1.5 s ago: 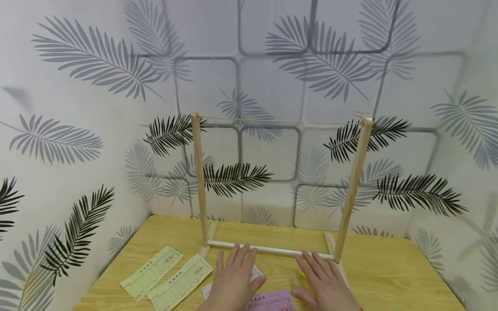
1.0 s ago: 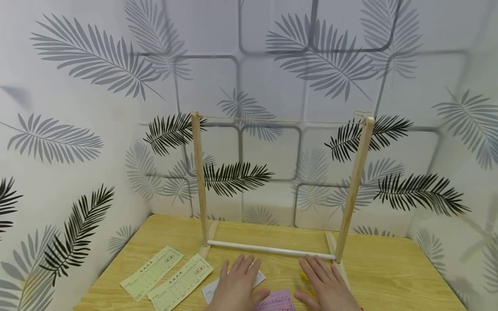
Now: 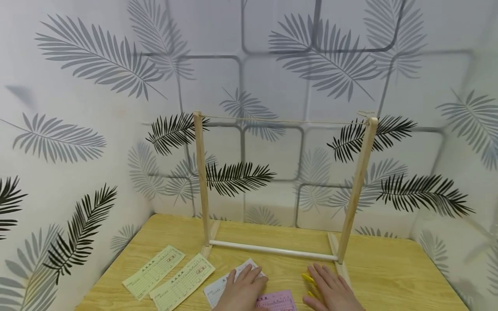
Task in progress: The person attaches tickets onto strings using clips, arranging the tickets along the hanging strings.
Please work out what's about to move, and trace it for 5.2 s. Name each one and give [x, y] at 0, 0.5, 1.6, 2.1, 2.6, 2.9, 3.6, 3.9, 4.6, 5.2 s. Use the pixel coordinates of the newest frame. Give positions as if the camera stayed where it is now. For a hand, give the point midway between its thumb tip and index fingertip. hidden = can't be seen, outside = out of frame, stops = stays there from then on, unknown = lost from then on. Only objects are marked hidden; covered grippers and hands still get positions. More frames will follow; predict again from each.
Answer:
pink paper ticket: [275, 303] [275, 303] [275, 303] [276, 302] [278, 299] [280, 297] [264, 280] [261, 276] [258, 270] [257, 270]
white paper ticket: [221, 288] [221, 288] [221, 288] [228, 282] [254, 299] stops
left hand: [270, 283] [269, 286] [267, 294] [270, 292] [273, 285] [270, 282] [259, 258] [256, 253] [251, 248] [250, 248]

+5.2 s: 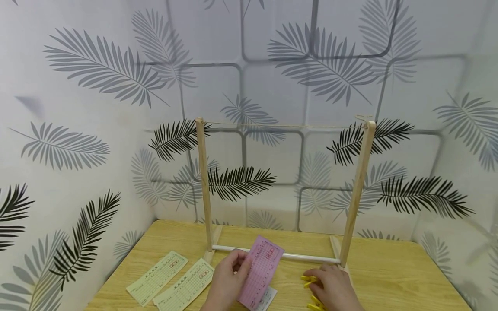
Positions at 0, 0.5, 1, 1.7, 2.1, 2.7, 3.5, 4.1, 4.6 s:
pink paper ticket: [260, 273] [260, 272] [257, 268] [256, 265] [253, 263] [246, 249] [231, 222] [228, 198] [227, 186]
yellow plastic clothespin: [310, 280] [307, 278] [307, 276] [306, 276] [303, 264] [298, 231] [276, 174] [253, 134] [241, 120]
left hand: [253, 251] [253, 251] [249, 246] [247, 244] [245, 242] [238, 231] [223, 208] [220, 187] [219, 177]
right hand: [303, 271] [304, 266] [301, 270] [303, 270] [303, 256] [296, 221] [276, 170] [256, 127] [249, 120]

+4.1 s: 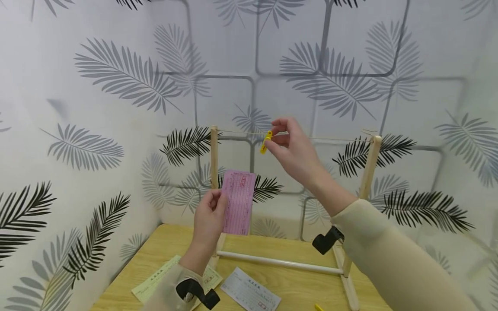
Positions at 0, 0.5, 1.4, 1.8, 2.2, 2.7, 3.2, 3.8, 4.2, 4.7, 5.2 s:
pink paper ticket: [237, 203] [236, 191] [236, 177] [236, 173] [237, 170] stops
yellow plastic clothespin: [266, 143] [255, 129] [243, 121] [240, 120] [238, 124] [237, 131] stops
left hand: [229, 192] [229, 182] [229, 168] [229, 164] [229, 162] [229, 161] [228, 161] [228, 161] [225, 162] [223, 169] [221, 175]
right hand: [268, 136] [261, 129] [250, 121] [247, 120] [244, 125] [243, 128] [243, 130] [242, 131] [241, 130] [248, 134] [258, 143]

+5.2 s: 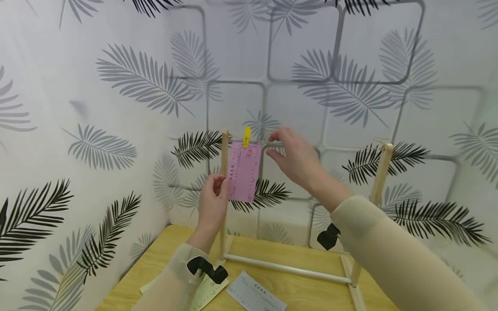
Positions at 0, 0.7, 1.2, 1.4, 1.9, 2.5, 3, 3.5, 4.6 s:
left hand: [231, 178] [217, 191] [215, 206] [214, 211] [208, 218] [202, 230] [195, 238] [189, 245] [184, 255]
right hand: [268, 147] [282, 185] [296, 216] [301, 228] [312, 248] [319, 268] [327, 282] [333, 293] [336, 297]

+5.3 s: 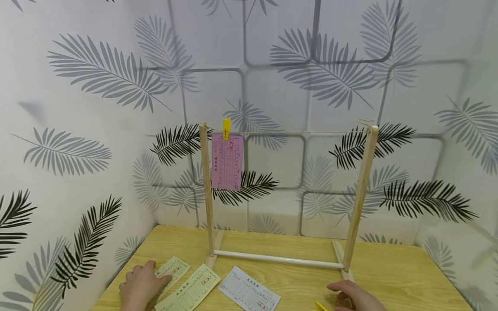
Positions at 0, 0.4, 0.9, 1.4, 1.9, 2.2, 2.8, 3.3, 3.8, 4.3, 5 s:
pale yellow paper ticket: [170, 272] [170, 272] [168, 273] [165, 276] [163, 271] [167, 260] [169, 252] [174, 247] [182, 243] [195, 236] [225, 226]
yellow plastic clothespin: [321, 307] [321, 307] [320, 308] [319, 307] [321, 307] [320, 306] [319, 305] [317, 301] [313, 282] [311, 266] [310, 223]
left hand: [173, 262] [174, 266] [174, 262] [166, 261] [165, 251] [168, 242] [171, 235] [175, 229] [182, 226] [195, 218] [221, 207]
right hand: [326, 285] [323, 286] [315, 290] [317, 295] [317, 294] [314, 289] [319, 291] [318, 287] [314, 269] [313, 254] [310, 212]

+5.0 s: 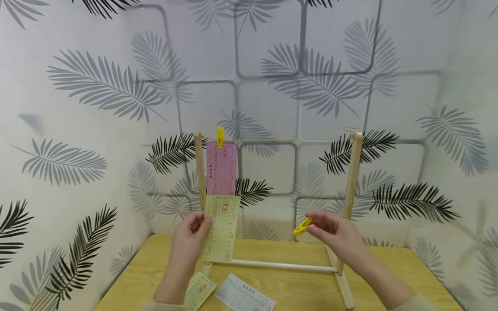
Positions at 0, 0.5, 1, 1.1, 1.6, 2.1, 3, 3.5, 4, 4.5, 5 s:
pale yellow paper ticket: [219, 229] [231, 222] [240, 215] [241, 214] [240, 207] [246, 199] [257, 184] [257, 179] stops
yellow plastic clothespin: [302, 226] [298, 192] [286, 158] [284, 153] [276, 140] [267, 133] [261, 131] [260, 133] [259, 138] stops
left hand: [216, 213] [226, 208] [233, 202] [234, 201] [233, 194] [238, 187] [247, 173] [247, 169] stops
right hand: [302, 216] [297, 184] [285, 155] [283, 151] [275, 138] [267, 130] [261, 127] [259, 129] [257, 134] stops

